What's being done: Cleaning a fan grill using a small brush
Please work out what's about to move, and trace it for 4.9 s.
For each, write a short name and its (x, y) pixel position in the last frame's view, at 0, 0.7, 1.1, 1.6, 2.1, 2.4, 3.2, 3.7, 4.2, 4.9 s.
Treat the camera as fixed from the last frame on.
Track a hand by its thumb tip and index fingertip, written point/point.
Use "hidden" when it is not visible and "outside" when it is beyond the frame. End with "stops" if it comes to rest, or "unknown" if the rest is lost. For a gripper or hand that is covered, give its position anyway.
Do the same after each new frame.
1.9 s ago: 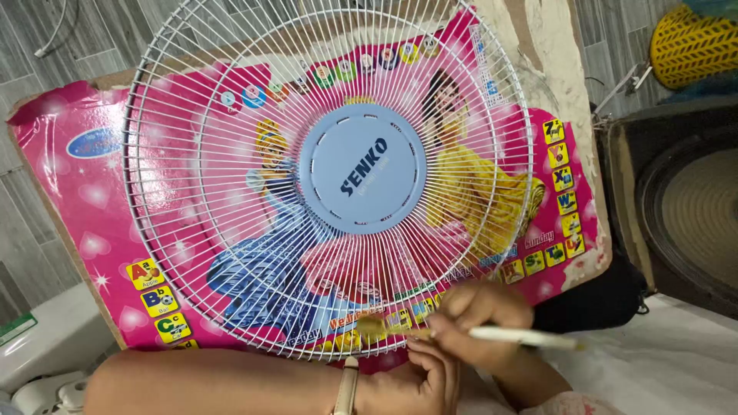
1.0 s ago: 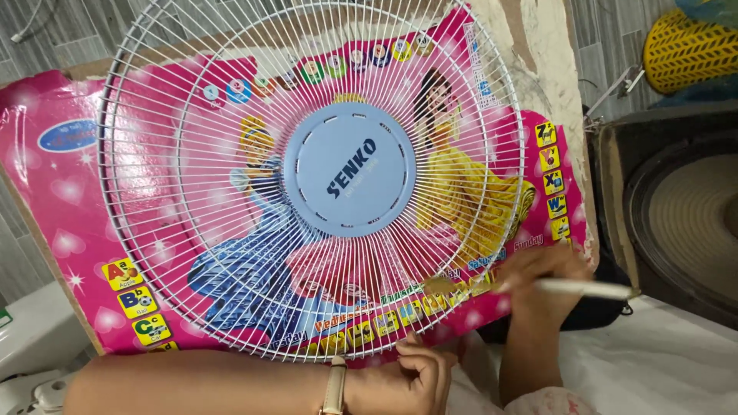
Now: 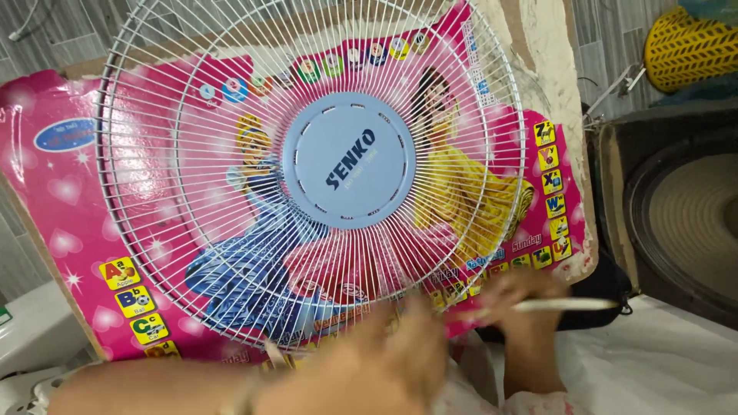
white wire fan grill with blue hub: (348, 160) (347, 154) (349, 156) (348, 158) (344, 157) (346, 156) (305, 204) (310, 204) stops
small white-handled brush: (525, 307) (496, 316) (521, 298) (540, 291) (534, 292) (549, 278) (538, 272) (517, 274) (496, 315) (475, 348)
left hand: (410, 343)/(426, 318) (406, 298)/(426, 246) (409, 291)/(425, 249) (407, 289)/(427, 247) (406, 291)/(428, 245) (407, 288)/(425, 248) (367, 328)/(393, 267) (383, 280)/(368, 253) (377, 272)/(367, 255) (382, 264)/(367, 253)
right hand: (482, 304)/(500, 310) (469, 309)/(496, 313) (500, 283)/(508, 287) (534, 273)/(551, 292) (544, 266)/(541, 281) (538, 264)/(558, 270) (529, 275)/(537, 281) (498, 271)/(521, 268) (481, 309)/(467, 331) (467, 351)/(473, 341)

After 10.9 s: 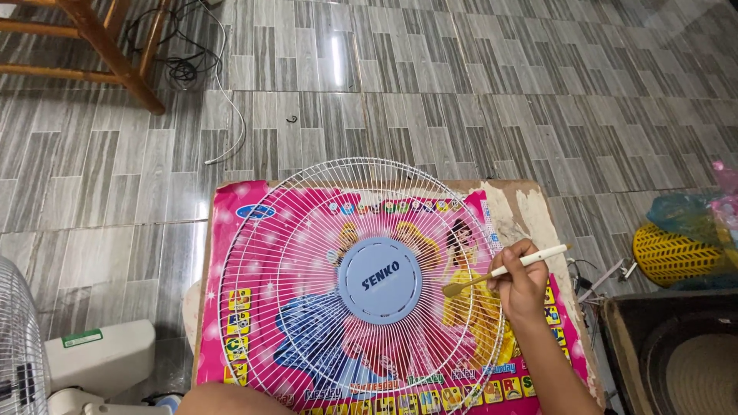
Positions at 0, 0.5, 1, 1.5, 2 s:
white wire fan grill with blue hub: (379, 280) (379, 280) (375, 280) (372, 267) (375, 264)
small white-handled brush: (505, 269) (501, 271) (508, 273) (511, 275) (484, 304)
right hand: (509, 250)/(513, 261) (508, 251)/(510, 262) (523, 257)/(517, 267) (497, 266)/(516, 267) (467, 298)/(483, 300)

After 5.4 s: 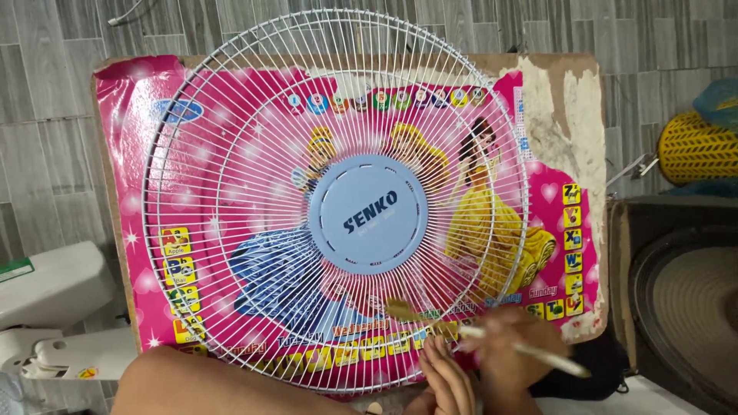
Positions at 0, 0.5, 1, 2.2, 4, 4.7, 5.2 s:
white wire fan grill with blue hub: (368, 214) (380, 212) (392, 210) (372, 255) (359, 223) stops
small white-handled brush: (487, 337) (537, 312) (591, 316) (491, 318) (486, 354) (530, 305) (567, 329)
right hand: (519, 314)/(507, 319) (513, 317)/(538, 333) (572, 360)/(567, 322) (494, 368)/(470, 332) (489, 341)/(488, 351) (545, 302)/(529, 295) (563, 325)/(556, 318)

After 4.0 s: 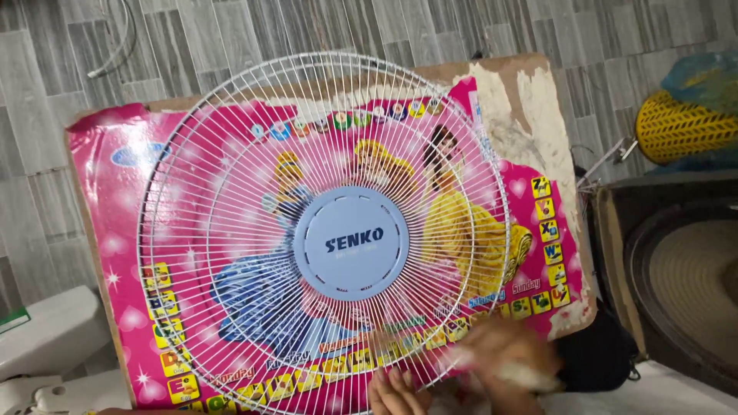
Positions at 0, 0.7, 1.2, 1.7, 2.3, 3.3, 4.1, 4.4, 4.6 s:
white wire fan grill with blue hub: (351, 242) (347, 246) (352, 248) (342, 250) (358, 248) (374, 245) (375, 243) (370, 244) (366, 245)
small white-handled brush: (484, 361) (515, 307) (556, 327) (488, 381) (487, 364) (481, 338) (494, 335) (519, 318) (483, 363)
left hand: (390, 372)/(390, 375) (389, 388)/(399, 379) (384, 398)/(396, 394) (429, 413)/outside (437, 409)/(424, 405) (438, 399)/(430, 401) (443, 405)/(435, 405) (436, 399)/(429, 404) (430, 399)/(422, 406)
right hand: (486, 347)/(486, 358) (529, 303)/(514, 297) (550, 323)/(545, 317) (491, 353)/(483, 360) (482, 356)/(478, 353) (459, 334)/(484, 325) (479, 332)/(508, 332) (496, 318)/(514, 326) (487, 349)/(490, 348)

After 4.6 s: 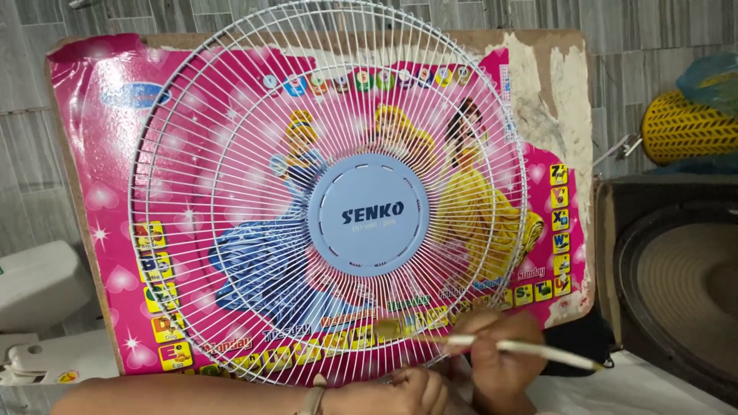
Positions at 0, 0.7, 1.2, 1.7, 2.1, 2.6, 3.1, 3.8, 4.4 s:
white wire fan grill with blue hub: (369, 214) (356, 197) (346, 199) (341, 195) (359, 210) (365, 210) stops
small white-handled brush: (489, 344) (505, 320) (561, 288) (573, 291) (573, 302) (496, 321) (528, 308) (554, 307) (587, 287)
left hand: (424, 372)/(415, 379) (395, 377)/(397, 373) (430, 357)/(449, 331) (435, 345)/(449, 319) (425, 380)/(436, 362) (415, 364)/(433, 367) (424, 381)/(448, 373) (421, 387)/(436, 379) (425, 388)/(438, 378)
right hand: (496, 330)/(496, 329) (500, 313)/(534, 298) (569, 284)/(577, 290) (583, 283)/(584, 281) (608, 297)/(580, 296) (483, 322)/(509, 318) (535, 312)/(520, 299) (552, 305)/(547, 309) (593, 293)/(578, 286)

